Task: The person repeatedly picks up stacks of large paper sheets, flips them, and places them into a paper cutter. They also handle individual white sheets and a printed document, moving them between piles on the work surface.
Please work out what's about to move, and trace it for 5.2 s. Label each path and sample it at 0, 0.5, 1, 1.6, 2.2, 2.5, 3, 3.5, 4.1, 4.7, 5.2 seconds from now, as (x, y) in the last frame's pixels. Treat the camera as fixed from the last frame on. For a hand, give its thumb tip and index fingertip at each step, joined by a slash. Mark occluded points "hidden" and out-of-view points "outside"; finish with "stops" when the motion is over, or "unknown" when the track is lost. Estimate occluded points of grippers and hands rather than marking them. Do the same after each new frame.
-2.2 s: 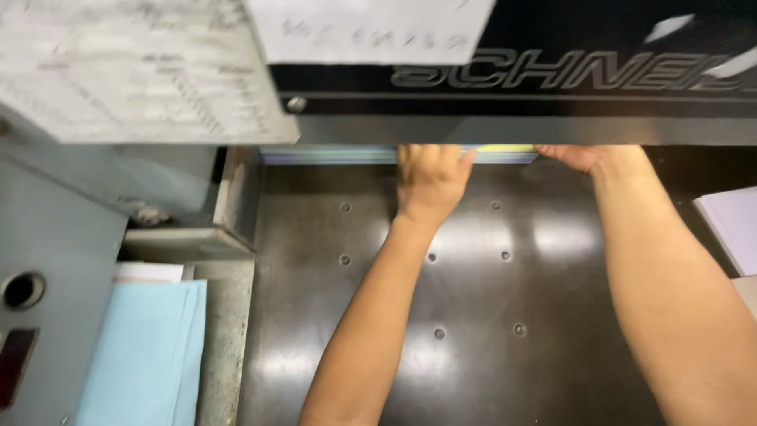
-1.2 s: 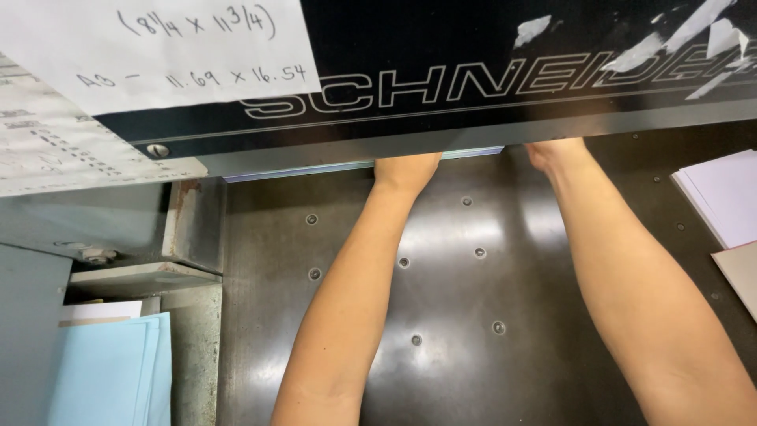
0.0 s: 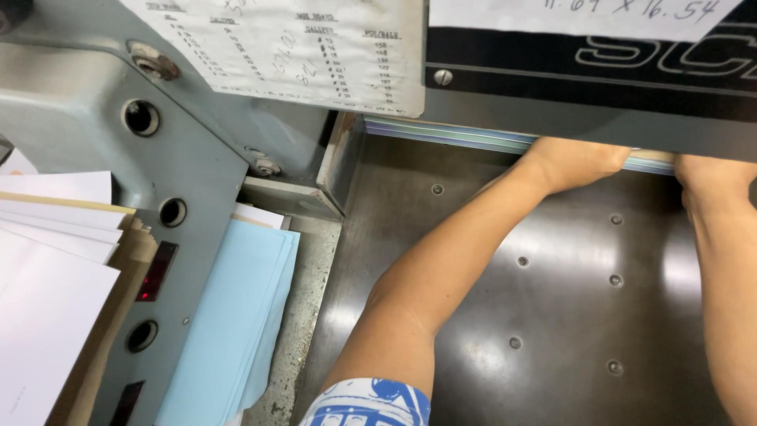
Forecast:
stack of colored paper sheets with brown cover: (520, 141) (512, 138) (516, 111) (507, 118) (509, 123) (518, 128) (530, 112) (589, 124) (683, 347) (734, 346) (732, 386)
left hand: (612, 135)/(612, 131) (606, 161)/(581, 125) (437, 65)/(439, 76) (469, 110)/(417, 112) (479, 114)/(418, 117) (472, 114)/(428, 117) (448, 118)/(412, 120) (369, 146)/(374, 130) outside/(535, 420) outside outside
right hand: (684, 127)/(692, 117) (702, 161)/(678, 160) (702, 82)/(643, 90) (704, 65)/(669, 92) (670, 111)/(667, 106) (686, 119)/(673, 121) (555, 101)/(556, 106) (662, 186)/(652, 183) outside outside outside

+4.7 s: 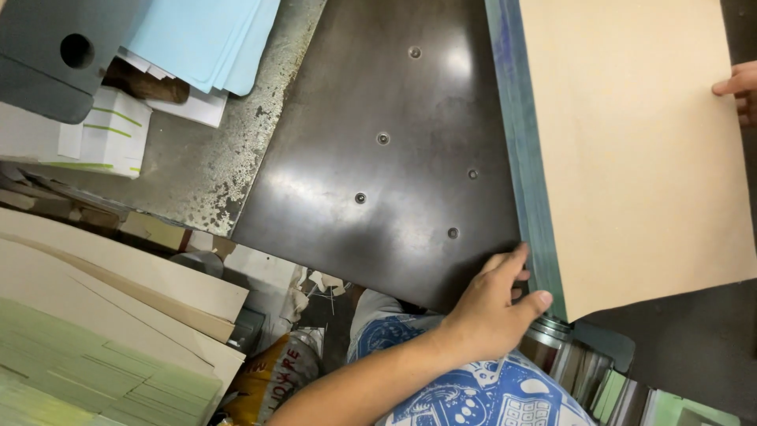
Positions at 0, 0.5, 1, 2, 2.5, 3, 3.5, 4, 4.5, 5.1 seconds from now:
stack of colored paper sheets with brown cover: (627, 130) (616, 147) (627, 145) (622, 178) (623, 175) (628, 166) (620, 159) (626, 161) (622, 162) (619, 164)
left hand: (549, 297)/(529, 238) (521, 301)/(513, 254) (513, 289)/(511, 272) (508, 296)/(507, 279) (531, 289)/(526, 285) (552, 301)/(523, 283) (547, 297)/(522, 282) (551, 298)/(524, 281) (553, 298)/(526, 288) (545, 300)/(519, 289)
right hand: (709, 91)/(716, 96) (695, 107)/(696, 114) (623, 290)/(658, 244) (556, 312)/(560, 265) (549, 317)/(571, 294) (553, 349)/(563, 327) (561, 338)/(567, 318) (554, 344)/(557, 323) (553, 340)/(568, 313) (566, 340)/(572, 317)

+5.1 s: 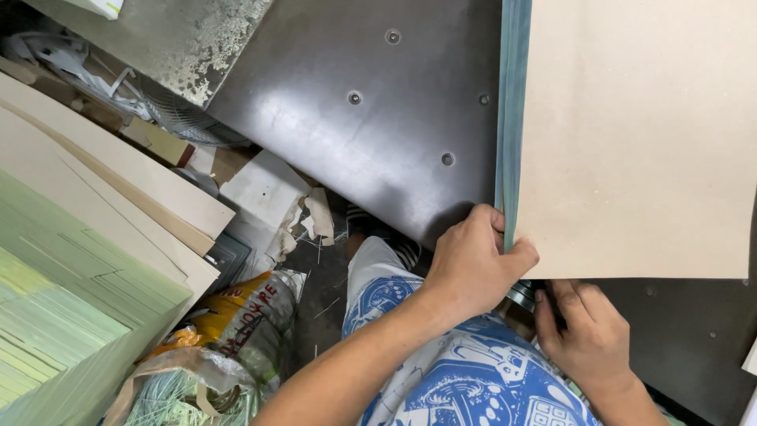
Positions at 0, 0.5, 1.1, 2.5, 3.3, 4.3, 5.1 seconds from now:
stack of colored paper sheets with brown cover: (635, 109) (619, 48) (563, 85) (491, 59) (492, 65) outside (519, 55)
left hand: (531, 243)/(505, 234) (530, 218)/(485, 219) outside outside (245, 96)/(194, 20) (226, 27)/outside (228, 52)/outside
right hand: (543, 294)/(553, 271) (601, 278)/(582, 262) (538, 254)/(532, 257) (630, 32)/(640, 40) (659, 183)/(641, 192) (753, 50)/outside (698, 118)/(718, 86)

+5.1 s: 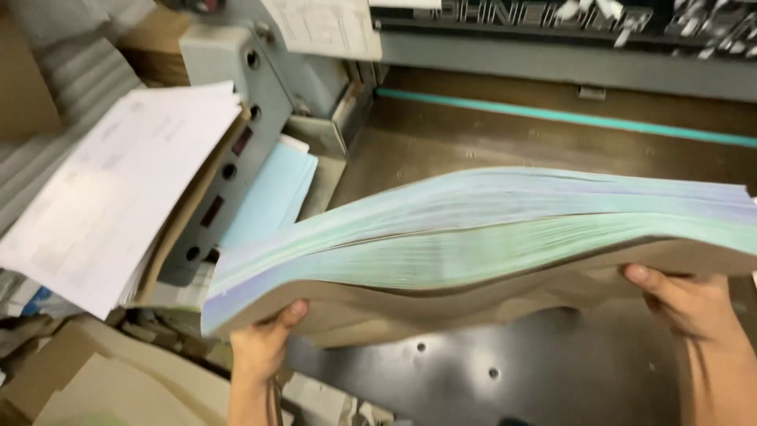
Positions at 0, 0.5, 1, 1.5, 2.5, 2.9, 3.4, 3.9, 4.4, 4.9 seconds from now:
stack of colored paper sheets with brown cover: (473, 266) (482, 270) (481, 287) (456, 264) (459, 263) (452, 256) (455, 259) (457, 276) (454, 327) (461, 309)
left hand: (304, 309)/(280, 277) (311, 329)/(293, 294) (325, 291)/(309, 256) (348, 238)/(334, 246) (360, 238)/(348, 237) (357, 235)/(345, 234) (354, 236)/(342, 234) (360, 238)/(348, 236) (372, 249)/(359, 239) (364, 243)/(353, 234)
right hand: (627, 271)/(631, 245) (636, 292)/(646, 255) (621, 291)/(621, 257) (550, 240)/(550, 239) (384, 248)/(411, 214) (528, 222)/(545, 201) (409, 217)/(424, 188) (572, 275)/(578, 271) outside (595, 293)/(593, 282)

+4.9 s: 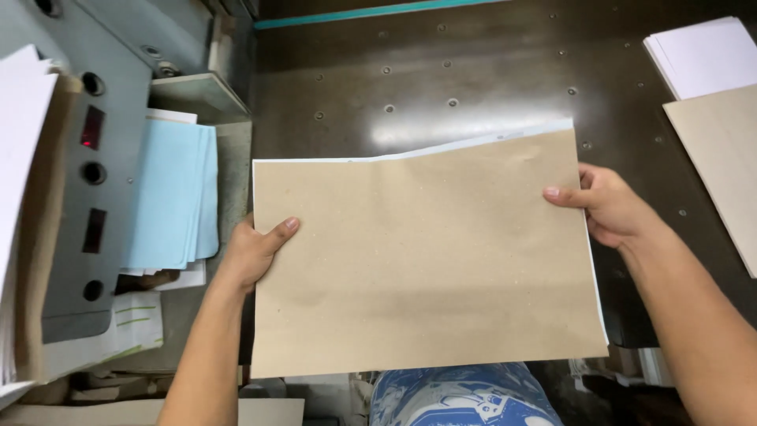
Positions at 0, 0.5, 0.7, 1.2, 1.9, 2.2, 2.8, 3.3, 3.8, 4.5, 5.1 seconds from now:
stack of colored paper sheets with brown cover: (423, 254) (411, 179) (401, 199) (417, 207) (432, 232) (453, 238) (427, 291) (406, 294) (389, 275) (349, 260) (364, 226)
left hand: (297, 223)/(284, 215) (217, 301)/(177, 250) (228, 309)/(193, 263) (243, 305)/(207, 269) (300, 184)/(279, 189) (276, 273)/(242, 282) (437, 387)/(421, 378) (330, 364)/(334, 362) (272, 297)/(281, 290) (222, 295)/(200, 271) (255, 404)/(193, 342)
right hand: (548, 193)/(543, 180) (600, 160)/(608, 95) (570, 178)/(573, 126) (576, 183)/(586, 124) (545, 209)/(552, 207) (557, 226)/(559, 224) (590, 206)/(557, 231) (404, 203)/(402, 195) (400, 196)/(392, 185) (416, 168)/(411, 133) (544, 223)/(546, 173)

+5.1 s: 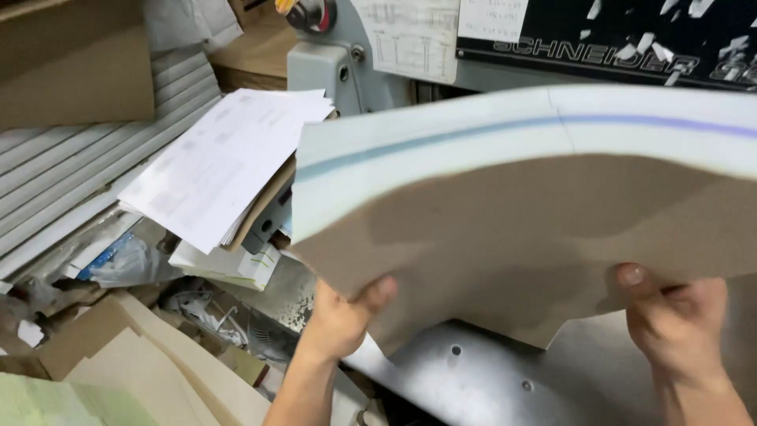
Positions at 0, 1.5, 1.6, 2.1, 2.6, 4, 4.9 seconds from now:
stack of colored paper sheets with brown cover: (509, 219) (496, 285) (491, 291) (485, 320) (497, 312) (540, 213) (527, 140)
left hand: (397, 287)/(379, 237) (390, 257)/(393, 255) (396, 249)/(401, 251) (433, 234)/(438, 232) (470, 249)/(473, 243) (527, 136)/(512, 132) (447, 175)/(442, 176)
right hand: (625, 272)/(636, 248) (664, 295)/(653, 277) (667, 294)/(652, 271) (587, 320)/(580, 305) (591, 324)/(578, 311) (570, 262)/(563, 266) (538, 149)/(537, 155)

